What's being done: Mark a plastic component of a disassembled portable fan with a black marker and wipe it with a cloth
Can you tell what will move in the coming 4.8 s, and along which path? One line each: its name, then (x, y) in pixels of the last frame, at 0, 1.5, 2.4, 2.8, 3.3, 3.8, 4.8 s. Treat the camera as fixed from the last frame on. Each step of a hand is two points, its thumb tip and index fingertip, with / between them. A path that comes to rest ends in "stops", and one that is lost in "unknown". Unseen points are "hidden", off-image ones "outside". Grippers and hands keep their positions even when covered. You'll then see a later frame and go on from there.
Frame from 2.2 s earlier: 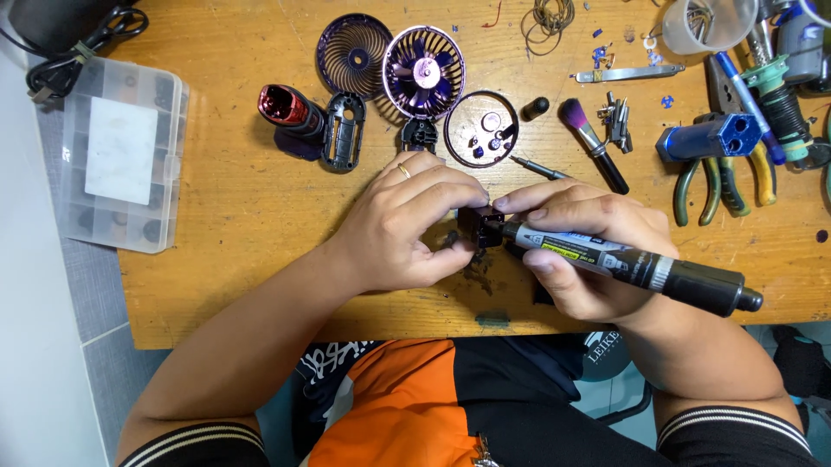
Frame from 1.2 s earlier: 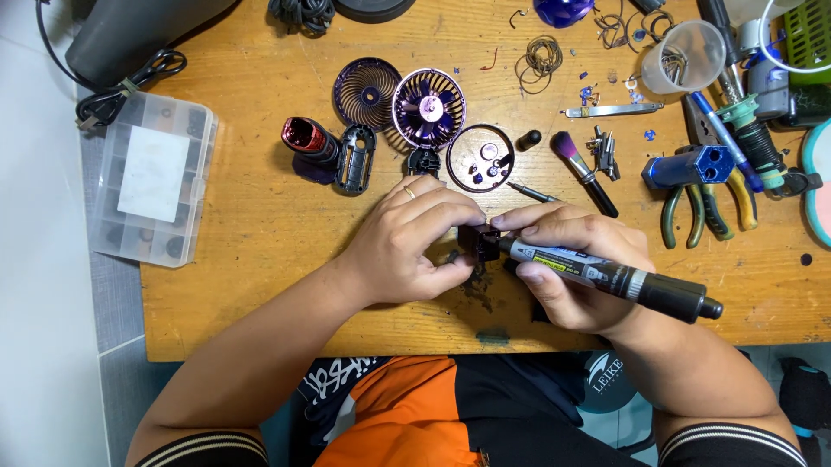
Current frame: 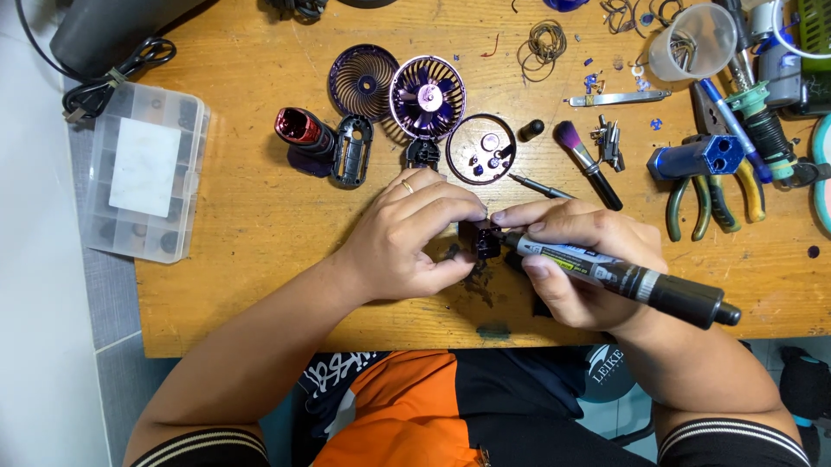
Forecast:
black marker with grey label: (615, 275) (630, 259) (624, 245) (567, 231) (546, 238) (550, 233) (535, 253)
small dark purple rectangular plastic fan part: (480, 239) (478, 234) (455, 185) (462, 191) (466, 200) (459, 197) (473, 226)
left hand: (475, 245)/(477, 214) (475, 244)/(479, 212) (468, 217)/(461, 187) (467, 221)/(476, 193) (467, 230)/(479, 197) (467, 225)/(463, 183) (470, 244)/(473, 207)
right hand: (533, 255)/(535, 243) (553, 257)/(553, 226) (575, 236)/(581, 202) (502, 232)/(541, 194) (478, 242)/(522, 204) (487, 243)/(525, 195) (486, 250)/(503, 220)

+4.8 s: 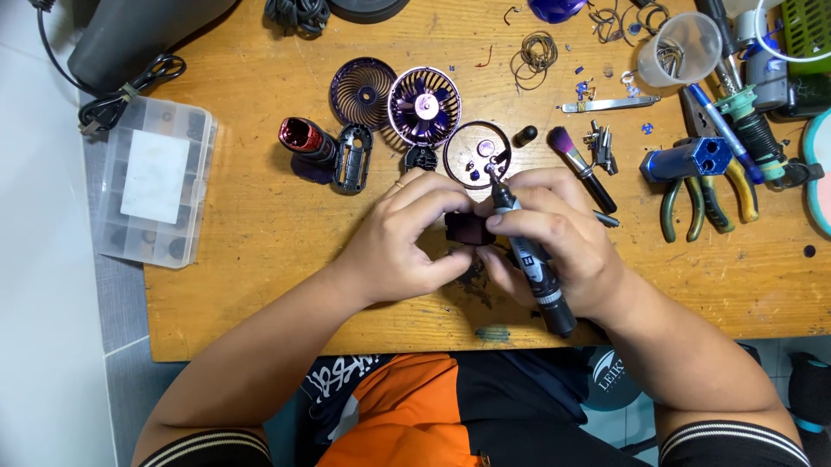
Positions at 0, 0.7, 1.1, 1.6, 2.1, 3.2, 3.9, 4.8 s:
black marker with grey label: (528, 253) (590, 238) (604, 243) (611, 244) (614, 255) (598, 269) stops
left hand: (466, 246)/(469, 210) (479, 234)/(472, 200) stops
right hand: (481, 251)/(497, 221) (542, 225)/(564, 195) (558, 237)/(543, 196) (558, 247)/(554, 203) (550, 251)/(553, 221) (522, 254)/(531, 234) (532, 252)/(542, 229) (517, 256)/(530, 238)

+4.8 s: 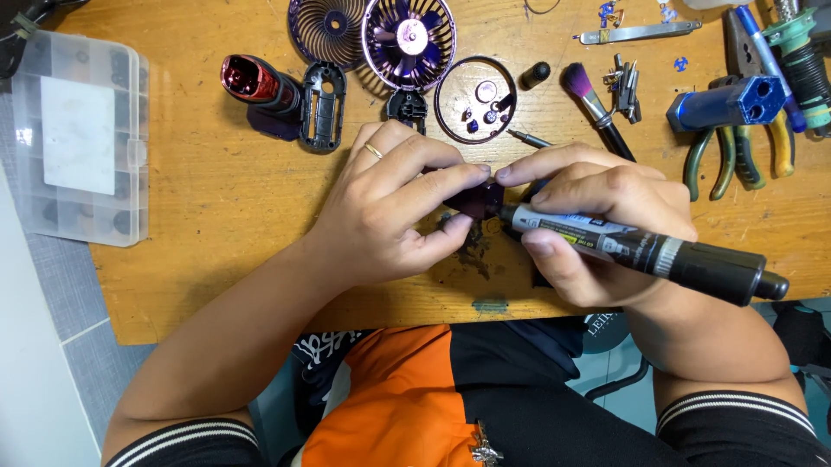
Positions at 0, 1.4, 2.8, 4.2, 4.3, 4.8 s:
black marker with grey label: (635, 248) (638, 245) (651, 253) (672, 254) (673, 254) (672, 271)
right hand: (527, 233)/(543, 209) (532, 231)/(545, 210) (545, 237)/(557, 208) (568, 233)/(575, 202) (568, 234)/(576, 201) (560, 246)/(574, 220)

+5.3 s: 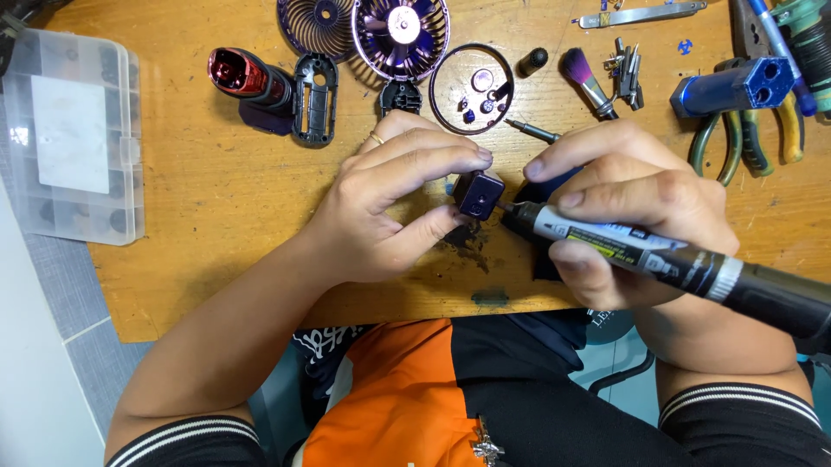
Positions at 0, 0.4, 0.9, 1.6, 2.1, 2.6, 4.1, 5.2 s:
black marker with grey label: (675, 266) (682, 255) (683, 255) (680, 255) (681, 253) (673, 249) (639, 259) (625, 243)
small dark purple rectangular plastic fan part: (478, 193) (477, 195) (476, 197) (476, 198) (478, 201) (480, 203) (478, 188) (472, 173)
left hand: (470, 202)/(479, 160) (451, 198)/(480, 161) (451, 193)/(478, 162) (449, 192)/(480, 162) (451, 193)/(483, 165) (457, 185)/(488, 169) (465, 191)/(477, 161) (463, 185)/(472, 143)
right hand: (560, 240)/(576, 211) (569, 229)/(585, 201) (572, 228)/(586, 198) (574, 228)/(587, 197) (572, 225)/(588, 194) (561, 227)/(577, 196) (532, 237)/(544, 207) (529, 225)/(540, 191)

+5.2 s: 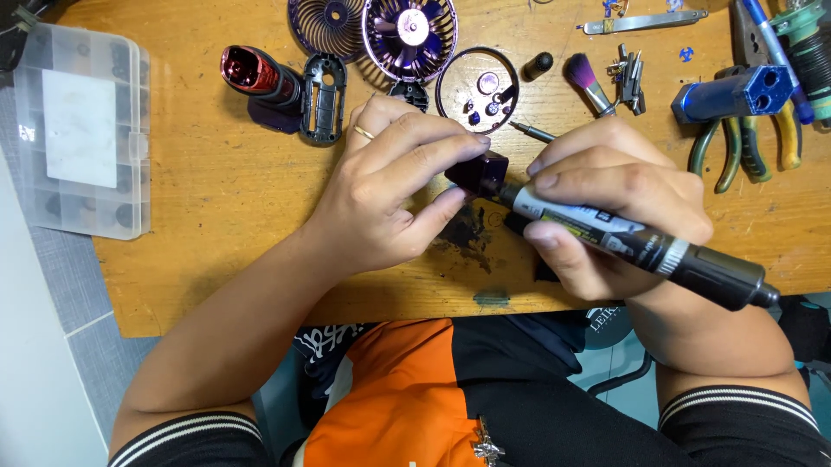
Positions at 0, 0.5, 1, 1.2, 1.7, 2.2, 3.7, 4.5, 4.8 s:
right hand: (535, 223)/(545, 190) (539, 228)/(548, 191) (543, 225)/(548, 190) (539, 234)/(545, 201) (527, 241)/(531, 211) (530, 231)/(538, 199) (540, 223)/(548, 188) stops

